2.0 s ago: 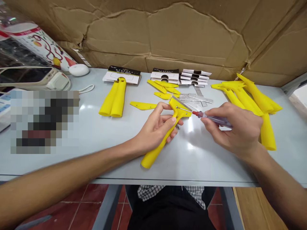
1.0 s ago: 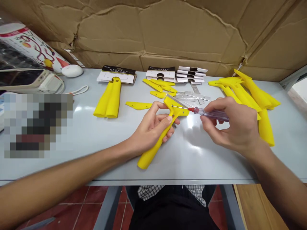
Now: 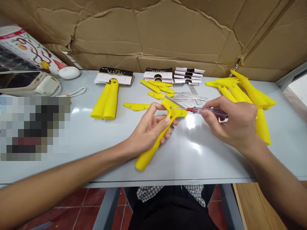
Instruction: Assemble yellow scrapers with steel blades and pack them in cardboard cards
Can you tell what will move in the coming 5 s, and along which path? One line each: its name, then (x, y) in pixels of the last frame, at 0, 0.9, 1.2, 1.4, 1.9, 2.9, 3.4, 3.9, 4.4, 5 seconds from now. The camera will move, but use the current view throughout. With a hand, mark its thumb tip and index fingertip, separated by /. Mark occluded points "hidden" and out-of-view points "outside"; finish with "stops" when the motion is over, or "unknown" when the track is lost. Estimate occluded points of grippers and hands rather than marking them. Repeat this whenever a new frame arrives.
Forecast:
screwdriver with clear purple handle: (201, 111) (200, 112) (200, 111) (196, 107) (177, 92) (185, 89) (182, 87) (187, 89) (197, 101) (196, 105)
left hand: (175, 117)/(166, 113) (174, 117)/(166, 114) (175, 117)/(166, 114) (173, 115)/(166, 113) (170, 111)/(162, 109) (168, 113)/(162, 111) (169, 113)/(164, 111) (171, 113)/(166, 112) (171, 114)/(170, 113) (174, 116)/(170, 114)
right hand: (199, 111)/(204, 112) (200, 114)/(200, 113) (198, 110)/(202, 109) (194, 107)/(198, 109) (168, 90)/(172, 87) (183, 92)/(183, 89) (185, 90)/(183, 94) (176, 82)/(194, 93) (193, 99)/(199, 104) (202, 108)/(191, 113)

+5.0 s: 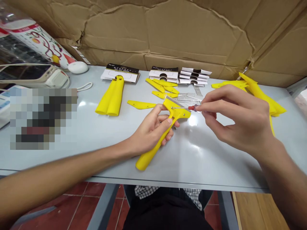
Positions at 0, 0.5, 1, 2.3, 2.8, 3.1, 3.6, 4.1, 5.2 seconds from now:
screwdriver with clear purple handle: (201, 108) (202, 111) (203, 111) (202, 109) (201, 111) (200, 114) (201, 110) (201, 113) (207, 111)
right hand: (207, 111)/(195, 116) (202, 114)/(200, 115) (200, 111)/(201, 111) (203, 112)/(195, 109) (202, 113)/(196, 114) (197, 117)/(200, 113) (201, 113)/(198, 108) (200, 115)/(201, 111) (207, 116)/(206, 115)

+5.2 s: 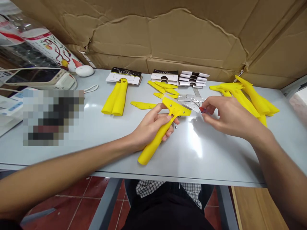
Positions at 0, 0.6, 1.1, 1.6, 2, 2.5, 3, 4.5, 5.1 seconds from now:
yellow scraper with steel blade: (163, 130) (162, 129) (171, 127) (175, 117) (188, 115) (189, 114) (188, 115) (231, 82) (232, 84)
screwdriver with clear purple handle: (205, 111) (203, 117) (202, 117) (215, 125) stops
black and white cardboard card: (165, 75) (165, 75) (165, 75) (165, 75) (165, 75) (165, 75) hidden (182, 110) (183, 113)
left hand: (175, 115)/(172, 111) (170, 112)/(168, 110) (175, 116)/(168, 107) (181, 102)/(174, 101) (195, 104)/(188, 101) (158, 79)/(155, 76) unknown
right hand: (205, 115)/(204, 114) (202, 120)/(201, 120) (200, 123)/(199, 119) (193, 113)/(198, 115) (180, 122)/(184, 121) (181, 122)/(187, 120) (180, 123)/(187, 121) (209, 88)/(214, 92) (217, 81)/(221, 89)

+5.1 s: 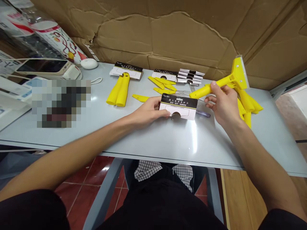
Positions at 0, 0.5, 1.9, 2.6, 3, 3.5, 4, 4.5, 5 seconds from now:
yellow scraper with steel blade: (221, 83) (210, 84) (211, 88) (209, 89) (206, 89) (194, 90) (183, 110) (181, 107) (181, 108)
black and white cardboard card: (178, 107) (178, 101) (179, 106) (180, 102) (182, 107) (182, 109) (184, 112) (182, 108) (182, 110)
left hand: (172, 115)/(173, 108) (172, 104)/(169, 103) (179, 113)/(174, 97) (178, 104)/(170, 101) (183, 118)/(174, 101) (183, 121)/(173, 102) (184, 123)/(176, 102) (184, 118)/(174, 100) (184, 120)/(178, 106)
right hand: (207, 79)/(212, 87) (190, 92)/(195, 96) (190, 92)/(195, 95) (189, 92)/(196, 93) (187, 99)/(192, 97) (206, 79)/(200, 87) (194, 91)/(193, 94) (195, 91)/(199, 91) (195, 91)/(197, 88)

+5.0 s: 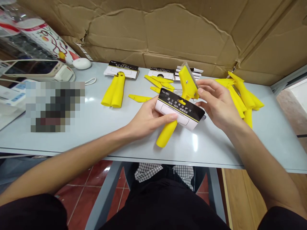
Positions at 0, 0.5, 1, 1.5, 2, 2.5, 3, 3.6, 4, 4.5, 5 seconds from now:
yellow scraper with steel blade: (179, 107) (182, 114) (178, 120) (175, 119) (167, 123) (167, 116) (177, 115) (180, 117) (175, 133) (179, 132) (184, 128)
screwdriver with clear purple handle: (200, 115) (200, 115) (200, 115) (200, 115) (200, 115) (200, 115) (200, 115) (200, 115) (202, 114) (203, 113) (211, 111)
black and white cardboard card: (180, 109) (182, 116) (179, 113) (180, 111) (177, 109) (172, 96) (183, 89) (186, 89) (179, 109) (181, 112) (186, 112)
left hand: (183, 120)/(176, 106) (183, 125)/(177, 118) (181, 123)/(175, 118) (182, 122)/(176, 105) (182, 118)/(168, 98) (175, 105)/(161, 88) (181, 113)/(178, 108) (179, 126)/(183, 116) (177, 150)/(183, 139) (183, 146)/(183, 132) (183, 133)/(186, 130)
right hand: (194, 89)/(196, 86) (208, 73)/(196, 93) (197, 96)/(200, 96) (194, 97)/(199, 89) (185, 101)/(193, 96) (179, 109)/(181, 96) (186, 97)/(189, 91) (191, 90)/(200, 97) (196, 99)/(195, 101) (202, 115)/(198, 111) (206, 124)/(203, 118)

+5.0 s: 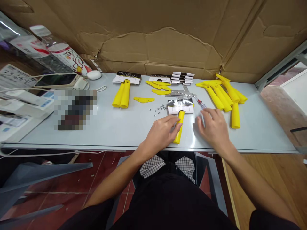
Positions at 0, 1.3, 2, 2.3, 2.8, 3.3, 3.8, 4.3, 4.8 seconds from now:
yellow scraper with steel blade: (180, 121) (182, 120) (182, 120) (182, 120) (182, 120) (183, 121) (148, 94) (129, 89) (128, 87)
black and white cardboard card: (180, 106) (180, 104) (180, 104) (180, 104) (180, 104) (180, 105) (141, 79) (126, 74) (127, 73)
left hand: (179, 124)/(182, 122) (171, 128)/(172, 119) (170, 129)/(171, 117) (172, 129)/(172, 118) (174, 130)/(172, 117) (173, 130)/(172, 118) (171, 129)/(171, 118) (171, 131)/(173, 126) (171, 129)/(171, 118)
right hand: (199, 116)/(196, 112) (188, 127)/(192, 115) (189, 127)/(193, 115) (189, 126)/(193, 115) (187, 121)/(190, 113) (181, 115)/(182, 109) (148, 89)/(148, 89) (125, 78)/(131, 81) (150, 100)/(149, 100)

